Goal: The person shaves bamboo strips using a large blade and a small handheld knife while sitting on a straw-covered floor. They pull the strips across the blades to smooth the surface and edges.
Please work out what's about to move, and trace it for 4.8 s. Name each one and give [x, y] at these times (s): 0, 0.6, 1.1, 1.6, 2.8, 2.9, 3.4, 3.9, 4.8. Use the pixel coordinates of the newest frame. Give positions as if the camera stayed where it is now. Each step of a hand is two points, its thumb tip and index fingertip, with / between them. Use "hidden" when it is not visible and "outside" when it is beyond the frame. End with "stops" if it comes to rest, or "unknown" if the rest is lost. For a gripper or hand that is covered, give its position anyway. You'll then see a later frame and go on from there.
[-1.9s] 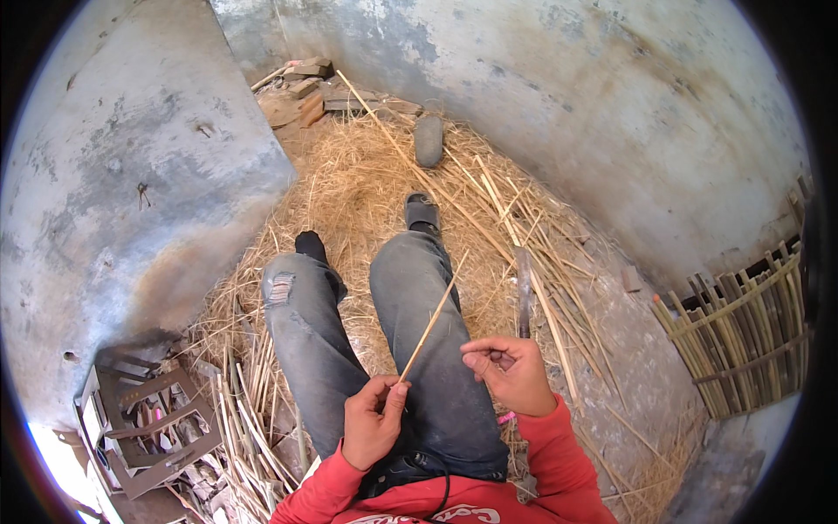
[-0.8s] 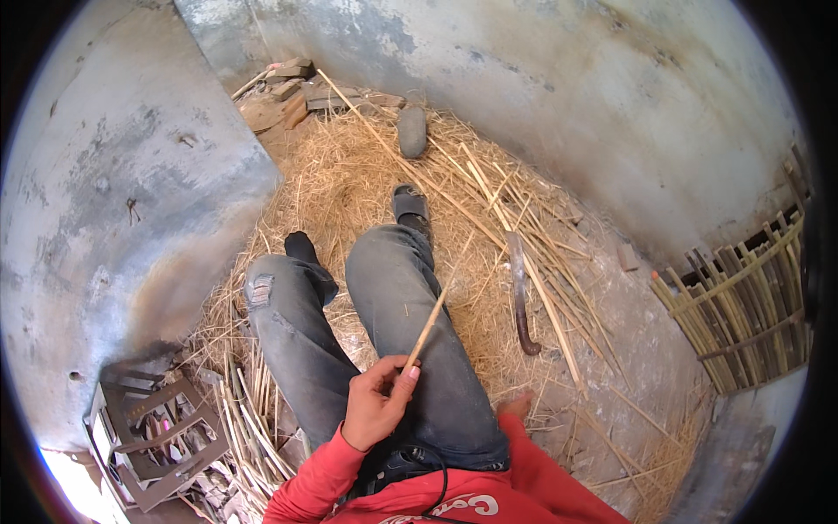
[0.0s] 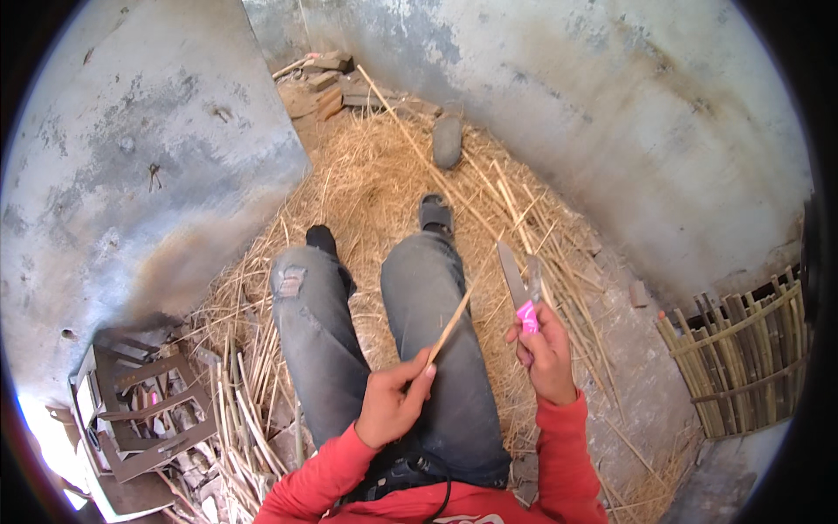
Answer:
thin bamboo strip: [448, 329] [432, 316] [429, 326] [420, 337] [431, 328] [431, 324] [426, 325] [416, 334] [419, 332]
small knife with pink handle: [520, 295] [481, 247] [464, 267] [469, 274] [469, 287] [470, 286] [464, 297] [427, 308] [448, 279]
left hand: [431, 369]/[434, 348] [420, 351]/[429, 336] [418, 355]/[431, 345] [422, 379]/[414, 353] [371, 421]/[378, 399] [377, 416]/[383, 395] [378, 416]/[381, 393] [380, 426]/[382, 407] [375, 438]/[379, 413]
right hand: [522, 333]/[517, 316] [496, 261]/[491, 288] [491, 268]/[494, 309] [486, 277]/[491, 314] [482, 284]/[490, 302] [466, 303]/[473, 314] [460, 305]/[474, 309] [439, 313]/[465, 319] [449, 297]/[472, 308]

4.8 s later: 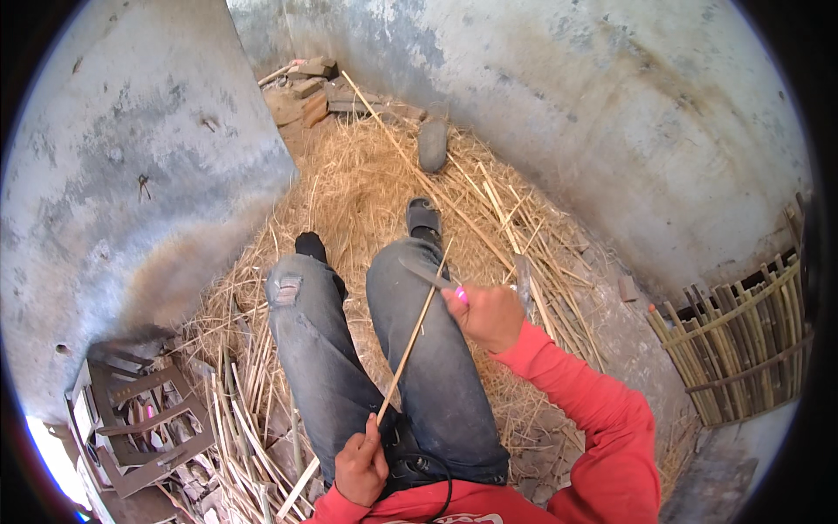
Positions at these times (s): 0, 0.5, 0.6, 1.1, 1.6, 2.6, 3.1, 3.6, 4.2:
thin bamboo strip: [414, 337] [413, 345] [412, 343] [410, 338] [417, 324] [354, 416] [405, 369] [400, 425] [413, 363]
small knife with pink handle: [441, 283] [438, 282] [424, 305] [424, 298] [423, 299] [451, 275] [433, 310] [459, 273] [453, 304]
left hand: [374, 443]/[377, 418] [379, 444]/[379, 419] [379, 444]/[380, 421] [374, 438]/[377, 415] [381, 427]/[383, 404] [337, 502]/[342, 498] [378, 446]/[391, 428] [350, 508]/[359, 506] [377, 452]/[383, 432]
right hand: [442, 301]/[466, 311] [437, 303]/[458, 310] [434, 310]/[457, 313] [430, 312]/[458, 314] [429, 313]/[456, 319] [447, 295]/[472, 298] [437, 319]/[463, 329] [459, 281]/[483, 291] [460, 308]/[474, 323]

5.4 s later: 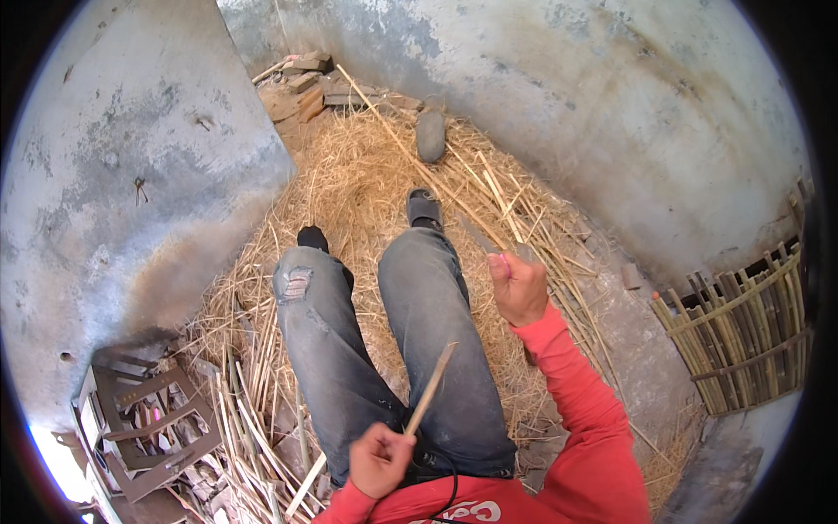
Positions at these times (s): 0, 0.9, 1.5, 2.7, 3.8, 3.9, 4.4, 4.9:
thin bamboo strip: [426, 398] [425, 386] [412, 356] [400, 386] [410, 378] [409, 382] [421, 410] [410, 384]
small knife with pink handle: [488, 246] [495, 233] [424, 308] [430, 305] [434, 321] [431, 324] [497, 238] [486, 253]
left hand: [408, 434]/[399, 443] [411, 425]/[412, 414] [410, 391]/[408, 373] [397, 397]/[411, 392] [403, 377]/[423, 388] [402, 379]/[420, 391] [409, 421]/[427, 435] [403, 392]/[423, 402]
right hand: [482, 256]/[498, 277] [489, 241]/[502, 264] [434, 301]/[461, 312] [437, 312]/[466, 323] [441, 330]/[466, 336] [438, 332]/[467, 339] [493, 252]/[499, 277] [455, 297]/[452, 288]

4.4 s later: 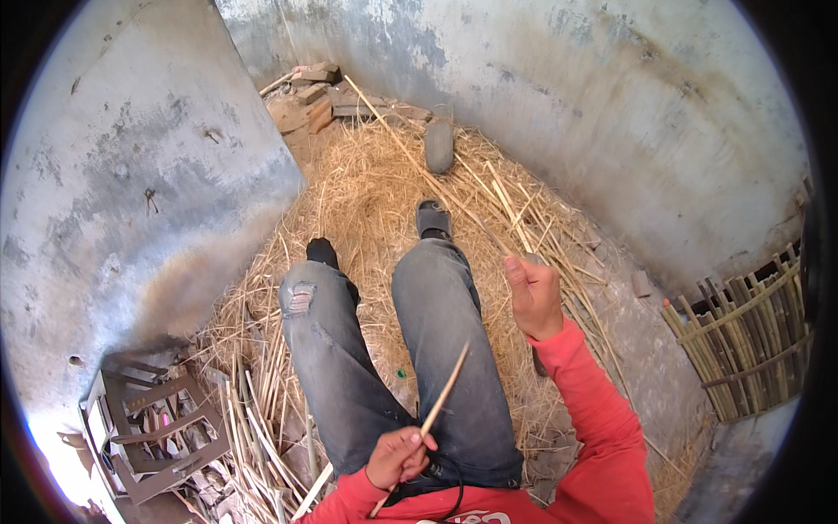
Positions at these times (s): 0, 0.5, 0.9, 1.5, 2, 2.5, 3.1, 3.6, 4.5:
thin bamboo strip: [427, 423] [416, 398] [417, 397] [417, 378] [435, 355] [432, 362] [418, 375] stops
small knife with pink handle: [504, 250] [493, 267] [497, 265] [482, 270] [473, 274] [448, 328] [435, 309] [456, 296] [441, 282]
left hand: [415, 434]/[433, 447] [408, 405]/[429, 415] [410, 402]/[430, 411] [408, 401]/[421, 395] [415, 396]/[427, 395] [419, 392]/[433, 392] [408, 400]/[424, 404] stops
right hand: [500, 265]/[507, 290] [461, 311]/[459, 302] [459, 308]/[458, 301] [503, 278]/[495, 298] [488, 286]/[487, 301] [467, 331]/[479, 339] [441, 319]/[466, 326] [449, 309]/[473, 321] [438, 306]/[462, 315]

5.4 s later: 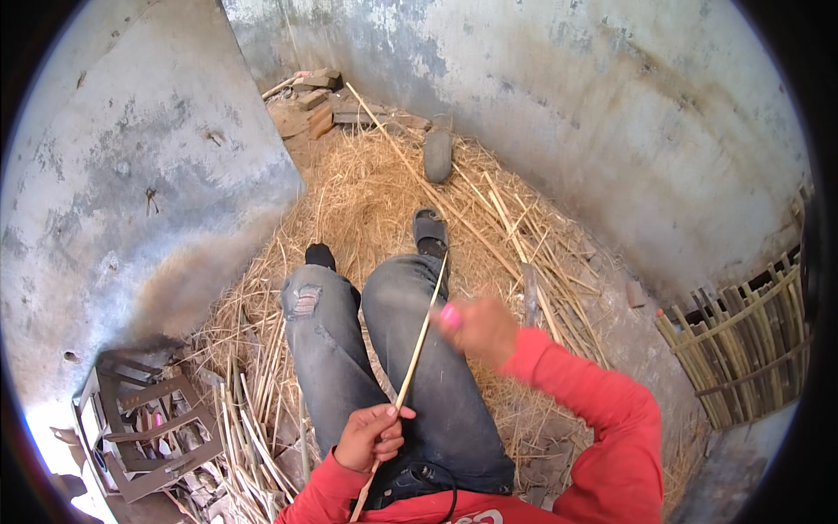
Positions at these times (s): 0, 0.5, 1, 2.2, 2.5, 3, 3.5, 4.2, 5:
small knife with pink handle: [427, 309] [415, 332] [442, 290] [421, 330] [428, 308] [426, 307] [425, 322] [434, 288] [419, 323]
left hand: [392, 408]/[410, 415] [387, 409]/[406, 414] [382, 412]/[399, 417] [396, 402]/[416, 404] [393, 398]/[415, 402] [393, 398]/[414, 402] [397, 399]/[416, 397] [390, 403]/[410, 407] [388, 410]/[409, 415]
right hand: [433, 311]/[456, 319] [430, 335]/[458, 339] [437, 312]/[460, 323] [440, 313]/[467, 321] [433, 322]/[459, 328] [435, 307]/[459, 313] [433, 321]/[458, 325] [429, 305]/[454, 314] [432, 321]/[453, 329]

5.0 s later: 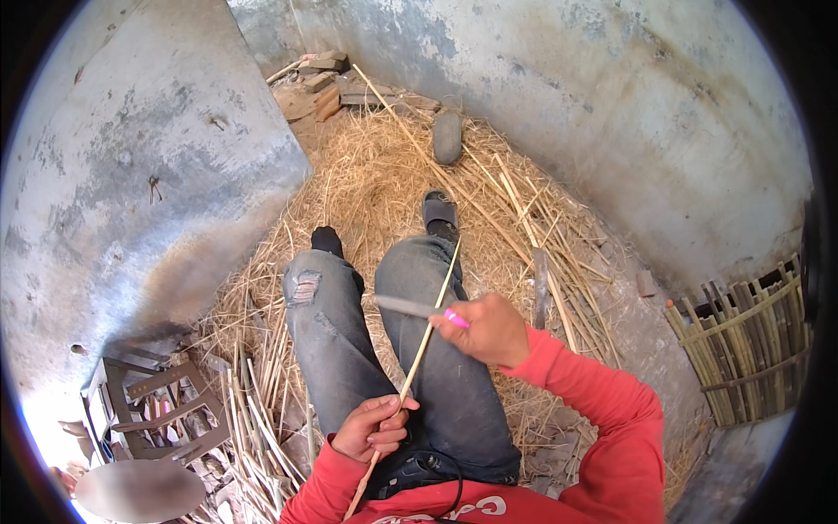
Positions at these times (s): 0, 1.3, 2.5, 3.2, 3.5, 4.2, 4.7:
thin bamboo strip: [412, 372] [422, 364] [425, 369] [433, 381] [430, 369] [437, 371] [428, 379]
small knife with pink handle: [427, 312] [432, 325] [437, 343] [450, 334] [438, 340] [442, 347] [435, 348]
left hand: [393, 401]/[415, 406] [411, 407]/[417, 393] [409, 397]/[428, 395] [406, 436]/[420, 437] [411, 418]/[424, 417] [414, 422]/[427, 421] [402, 444]/[415, 443]
right hand: [441, 310]/[462, 319] [443, 326]/[473, 336] [444, 356]/[474, 360] [453, 347]/[483, 351] [445, 352]/[473, 357] [446, 359]/[474, 360] [437, 360]/[470, 356]

